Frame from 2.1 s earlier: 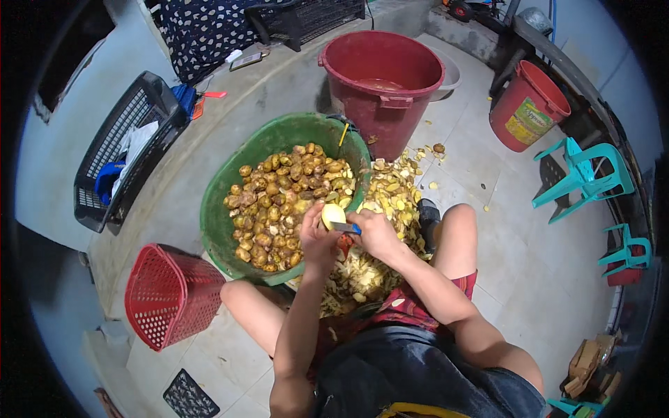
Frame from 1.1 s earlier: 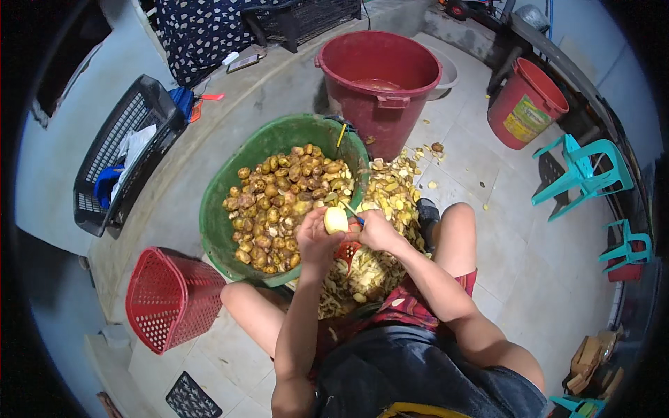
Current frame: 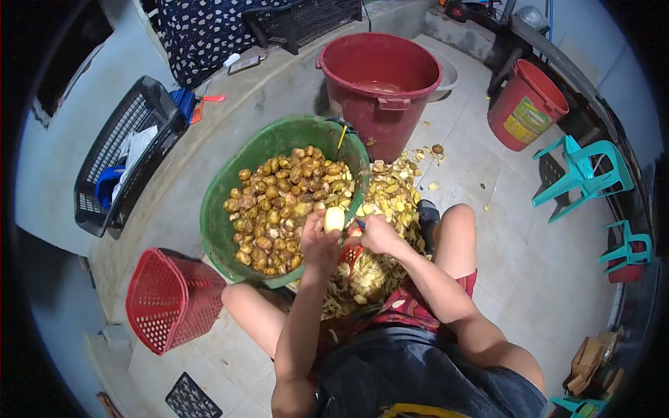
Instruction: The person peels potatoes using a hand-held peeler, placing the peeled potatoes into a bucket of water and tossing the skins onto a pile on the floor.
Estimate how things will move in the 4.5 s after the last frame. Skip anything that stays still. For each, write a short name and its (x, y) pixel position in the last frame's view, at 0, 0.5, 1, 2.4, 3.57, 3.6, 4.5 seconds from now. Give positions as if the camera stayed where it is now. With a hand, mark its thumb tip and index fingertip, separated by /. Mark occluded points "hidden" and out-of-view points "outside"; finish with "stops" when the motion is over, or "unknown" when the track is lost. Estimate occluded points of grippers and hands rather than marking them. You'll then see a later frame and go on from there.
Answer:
blue-handled knife: (360, 223) (404, 188) (412, 182) (409, 186) (400, 194) (400, 192) (407, 187)
orange peeler: (351, 254) (375, 208) (379, 197) (377, 200) (367, 216) (369, 211) (373, 200)
small oblong potato: (334, 219) (337, 221) (355, 228) (345, 223) (347, 225) (347, 225) (341, 223)
left hand: (337, 230)/(325, 209) (336, 231)/(328, 209) (350, 240)/(348, 216) (341, 232)/(341, 212) (341, 233)/(343, 211) (341, 234)/(344, 210) (338, 233)/(338, 210)
right hand: (349, 242)/(353, 231) (374, 194)/(377, 191) (379, 186)/(384, 182) (375, 189)/(380, 182) stops

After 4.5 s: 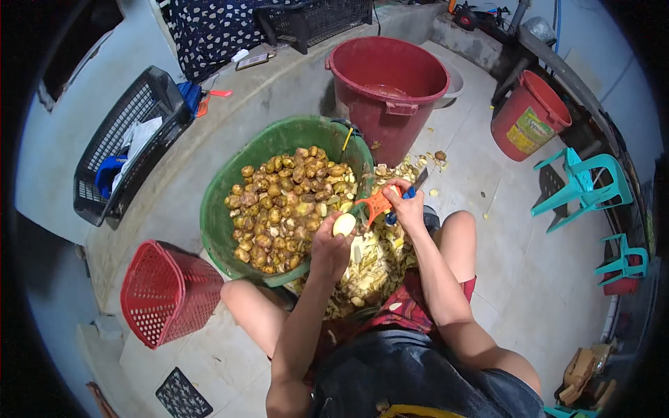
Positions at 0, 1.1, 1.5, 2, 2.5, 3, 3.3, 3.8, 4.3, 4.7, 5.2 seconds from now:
blue-handled knife: (410, 192) (411, 194) (411, 190) (419, 189) (400, 208) (393, 221) (394, 221) (389, 224) (370, 216) (358, 230) (364, 228)
orange peeler: (376, 204) (379, 212) (379, 206) (385, 200) (386, 235) (386, 247) (391, 246) (390, 250) (364, 238) (359, 246) (356, 245)
small oblong potato: (344, 225) (338, 226) (346, 232) (350, 230) (327, 221) (286, 234) (308, 250) (318, 238) (332, 220) (339, 249) (333, 249)
larger oval potato: hidden hidden hidden hidden hidden hidden hidden hidden (338, 196) (346, 224) (335, 221)
left hand: (342, 234)/(341, 212) (348, 235)/(338, 215) (354, 241)/(349, 224) (345, 235)/(347, 221) (318, 221)/(327, 209) (275, 225)/(277, 222) (298, 235)/(302, 234) (320, 223)/(309, 225) (326, 198)/(337, 194) (332, 221)/(350, 222) (322, 219)/(343, 217)
right hand: (378, 194)/(384, 188) (380, 198)/(386, 190) (379, 196)/(386, 187) (390, 187)/(396, 180) (390, 230)/(395, 213) (387, 243)/(389, 225) (391, 237)/(393, 221) (389, 239)/(390, 224) (367, 227)/(372, 214) (363, 230)/(363, 216) (360, 236)/(360, 219)

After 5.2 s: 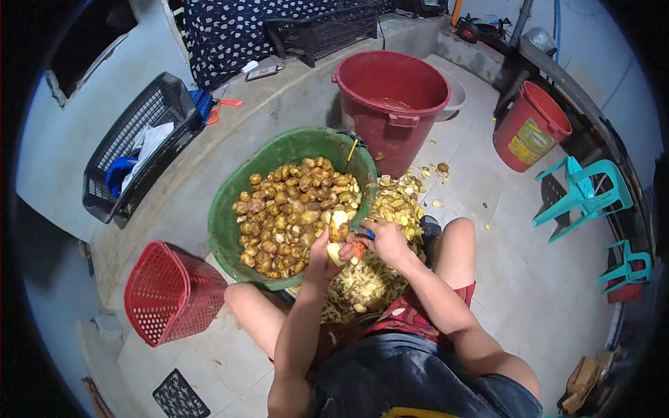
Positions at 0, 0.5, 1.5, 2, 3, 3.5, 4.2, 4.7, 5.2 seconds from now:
blue-handled knife: (366, 233) (369, 231) (362, 237) (364, 231) (407, 201) stops
orange peeler: (359, 250) (359, 252) (354, 255) (352, 251) (381, 218) stops
larger oval potato: (339, 226) (343, 230) (338, 223) (345, 228) (338, 227) (356, 237) stops
left hand: (326, 224)/(346, 222) (336, 225)/(346, 222) (337, 230)/(332, 217) (346, 235)/(338, 219) (340, 234)/(336, 213) (360, 249)/(354, 223) stops
right hand: (362, 241)/(363, 224) (361, 242)/(364, 227) (352, 248)/(356, 232) (353, 240)/(359, 226) (381, 208)/(383, 202) (387, 199)/(390, 194) stops

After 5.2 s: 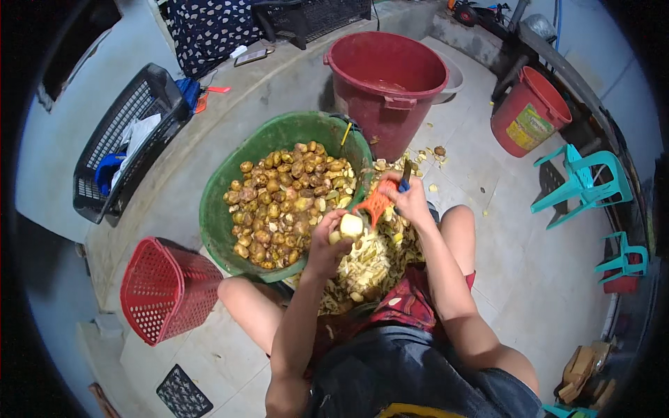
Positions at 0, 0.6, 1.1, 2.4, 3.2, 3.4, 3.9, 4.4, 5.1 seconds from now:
orange peeler: (375, 203) (374, 201) (373, 205) (375, 201) (367, 211) (370, 214) (372, 205) (381, 200) (367, 218)

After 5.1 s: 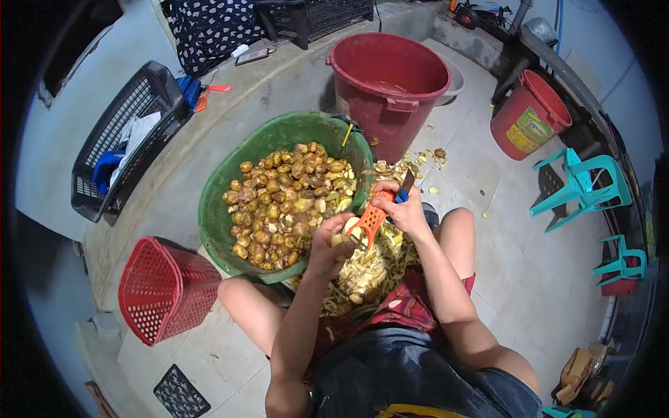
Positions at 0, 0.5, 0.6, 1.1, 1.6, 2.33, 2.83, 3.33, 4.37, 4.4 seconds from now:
blue-handled knife: (402, 193) (409, 185) (401, 192) (402, 193) (407, 191) (411, 190) (405, 192) (403, 188) (410, 180) (412, 179)
orange peeler: (371, 219) (377, 206) (371, 215) (369, 217) (372, 211) (377, 201) (371, 211) (373, 212) (381, 200) (383, 200)
larger oval potato: (352, 228) (349, 229) (350, 227) (346, 226) (344, 224) (331, 212) (343, 226) (350, 231) stops
left hand: (355, 243)/(352, 214) (346, 244)/(348, 216) (351, 241)/(347, 213) (346, 242)/(343, 213) (343, 238)/(339, 213) (317, 219)/(331, 202) (351, 235)/(342, 213) (355, 240)/(350, 218) stops

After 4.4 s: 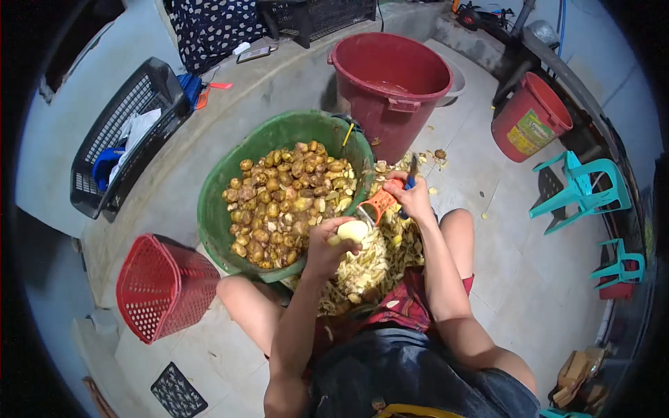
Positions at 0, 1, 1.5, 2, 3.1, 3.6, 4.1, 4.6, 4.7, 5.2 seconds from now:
blue-handled knife: (410, 180) (409, 187) (407, 193) (403, 194) (421, 189) (456, 192) (471, 194) (454, 197) (447, 198) (425, 198)
orange peeler: (380, 201) (375, 204) (376, 209) (373, 213) (390, 205) (423, 201) (440, 201) (425, 208) (418, 211) (398, 211)
small oblong potato: (333, 240) (331, 253) (329, 248) (327, 246) (331, 241) (380, 261) (345, 44) hidden hidden hidden
larger oval potato: (352, 231) (335, 222) (333, 218) (333, 215) (334, 223) (387, 253) (378, 60) hidden hidden hidden
left hand: (356, 240)/(351, 219) (329, 234)/(333, 208) (326, 225)/(326, 203) (328, 225)/(331, 203) (329, 220)/(333, 211) (391, 242)/(392, 244) (355, 110)/(359, 114) (308, 223)/(305, 223) (311, 223)/(306, 220) (340, 190)/(342, 181)
right hand: (379, 189)/(383, 182) (382, 188)/(386, 183) (383, 191)/(385, 188) (378, 195)/(380, 191) (399, 186)/(400, 182) (438, 184)/(439, 181) (454, 186)/(455, 184) (431, 194)/(435, 190) (426, 196)/(431, 191) (404, 197)/(411, 191)

